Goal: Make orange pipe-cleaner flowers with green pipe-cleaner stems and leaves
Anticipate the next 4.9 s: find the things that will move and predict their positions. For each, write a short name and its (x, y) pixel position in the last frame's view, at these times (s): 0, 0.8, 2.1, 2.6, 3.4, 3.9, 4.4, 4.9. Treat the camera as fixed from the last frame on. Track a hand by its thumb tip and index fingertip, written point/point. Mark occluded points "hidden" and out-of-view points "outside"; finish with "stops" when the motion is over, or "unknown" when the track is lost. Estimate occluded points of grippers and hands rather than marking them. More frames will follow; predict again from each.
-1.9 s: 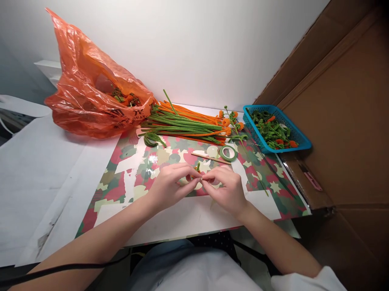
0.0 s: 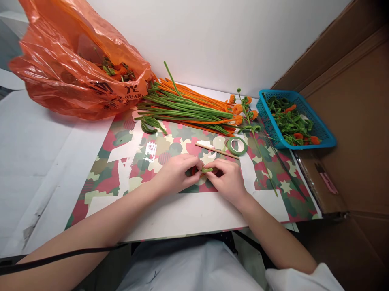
orange pipe-cleaner flower with green stem: (202, 171) (210, 178) (198, 177) (204, 177) (199, 177) (200, 173) (198, 168) (201, 175)
strip of green floral tape: (205, 174) (210, 166) (208, 166) (211, 164) (204, 166) (204, 180) (203, 171) (204, 176)
left hand: (198, 170)/(199, 174) (203, 173)/(198, 182) (199, 176)/(200, 178) (204, 176)/(204, 176) (201, 176)/(198, 183) (203, 172)/(197, 182) (194, 167)/(195, 173) (202, 175)/(201, 180)
right hand: (207, 171)/(203, 172) (204, 170)/(204, 181) (204, 176)/(212, 169) (208, 172)/(216, 167) (213, 170)/(208, 173) (215, 180)/(210, 187) (218, 177)/(215, 172) (204, 175)/(205, 179)

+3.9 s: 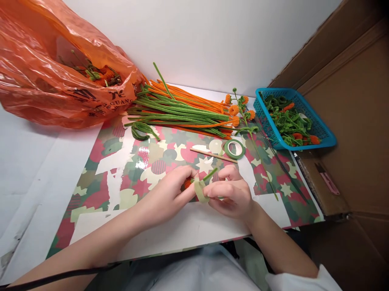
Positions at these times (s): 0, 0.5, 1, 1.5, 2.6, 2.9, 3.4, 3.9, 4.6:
orange pipe-cleaner flower with green stem: (196, 182) (194, 178) (197, 185) (196, 193) (197, 187) (198, 190) (197, 201) (197, 190) (195, 184)
strip of green floral tape: (200, 191) (199, 181) (200, 186) (199, 189) (202, 186) hidden hidden hidden hidden
left hand: (198, 181)/(193, 193) (189, 176)/(190, 183) (198, 185)/(197, 190) (200, 189)/(194, 199) (198, 188)/(202, 197) (201, 190)/(197, 202) (202, 200)/(200, 210) (198, 178)/(199, 190) (197, 186)/(198, 191)
right hand: (212, 190)/(206, 200) (215, 187)/(211, 181) (200, 185)/(200, 190) (199, 188)/(201, 195) (201, 185)/(204, 193) (200, 187)/(204, 194) (200, 197)/(196, 192) (200, 187)/(200, 188) (200, 182)/(197, 187)

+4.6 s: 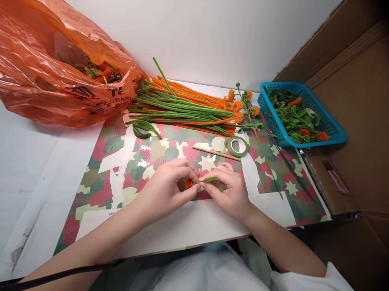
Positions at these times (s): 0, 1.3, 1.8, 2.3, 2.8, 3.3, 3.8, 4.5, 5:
orange pipe-cleaner flower with green stem: (197, 183) (199, 191) (200, 203) (198, 194) (198, 204) (195, 208) (195, 187) (196, 198) (196, 189)
left hand: (199, 185)/(200, 189) (201, 188)/(198, 200) (204, 199)/(199, 207) (202, 188)/(199, 201) (206, 197)/(199, 209) (203, 201)/(194, 212) (200, 182)/(198, 190) (203, 188)/(195, 205) (198, 190)/(194, 201)
right hand: (202, 181)/(199, 185) (199, 183)/(202, 189) (200, 190)/(205, 195) (202, 183)/(205, 191) (201, 192)/(202, 193) (198, 196)/(199, 197) (202, 179)/(201, 185) (199, 194)/(200, 191) (200, 185)/(199, 189)

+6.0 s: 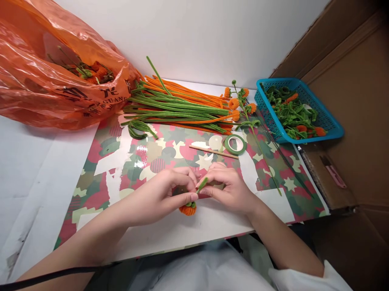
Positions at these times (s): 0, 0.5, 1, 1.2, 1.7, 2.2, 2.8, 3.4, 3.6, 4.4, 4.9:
orange pipe-cleaner flower with green stem: (191, 203) (191, 201) (193, 201) (192, 202) (188, 198) (189, 187) (185, 205) (195, 186) (184, 204) (186, 189) (186, 201)
left hand: (199, 192)/(192, 205) (198, 191)/(191, 204) (200, 189)/(193, 207) (200, 189)/(192, 207) (194, 187)/(187, 205) (194, 184)/(194, 195) (199, 195)/(192, 207) (195, 182)/(195, 191) (193, 191)/(187, 209) (193, 183)/(194, 192) (198, 189)/(190, 205)
right hand: (197, 189)/(198, 192) (198, 188)/(202, 191) (198, 186)/(202, 188) (197, 187)/(195, 169) (199, 184)/(201, 187) (201, 181)/(202, 187) (198, 193)/(200, 197) (201, 181)/(202, 185) (199, 192)/(199, 195) (203, 183)/(198, 182) (201, 187)/(201, 192)

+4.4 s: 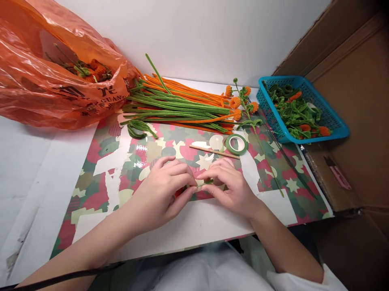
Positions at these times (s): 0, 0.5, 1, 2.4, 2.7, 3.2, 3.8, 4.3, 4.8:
orange pipe-cleaner flower with green stem: (186, 191) (186, 203) (183, 193) (196, 190) (182, 210) (184, 203) (183, 195) (181, 205) hidden
left hand: (193, 184)/(194, 194) (198, 190)/(190, 207) (193, 187)/(195, 197) (195, 188)/(197, 196) (203, 193)/(201, 217) (199, 192)/(193, 208) (197, 191)/(196, 200) (195, 194)/(187, 209) (194, 195)/(193, 208)
right hand: (203, 184)/(198, 183) (201, 188)/(201, 193) (199, 186)/(201, 192) (202, 186)/(205, 193) (201, 194)/(205, 198) (202, 190)/(205, 195) (201, 190)/(207, 196) (197, 194)/(202, 198) (198, 196)/(201, 199)

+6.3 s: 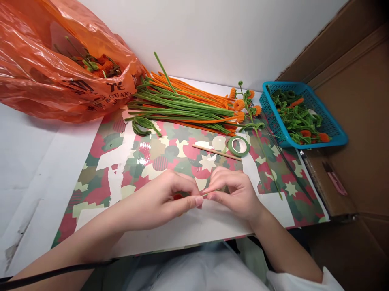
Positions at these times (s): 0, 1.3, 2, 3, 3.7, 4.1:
orange pipe-cleaner flower with green stem: (181, 196) (187, 193) (183, 211) (181, 211) hidden hidden
left hand: (204, 199)/(194, 215) (206, 192)/(201, 205) (205, 191)/(199, 204) (204, 189)/(197, 203) (195, 183)/(188, 195) (194, 180)/(188, 191)
right hand: (204, 197)/(203, 197) (209, 188)/(209, 197) (205, 188)/(204, 191) (206, 184)/(208, 192) (202, 184)/(204, 192) (201, 184)/(203, 192)

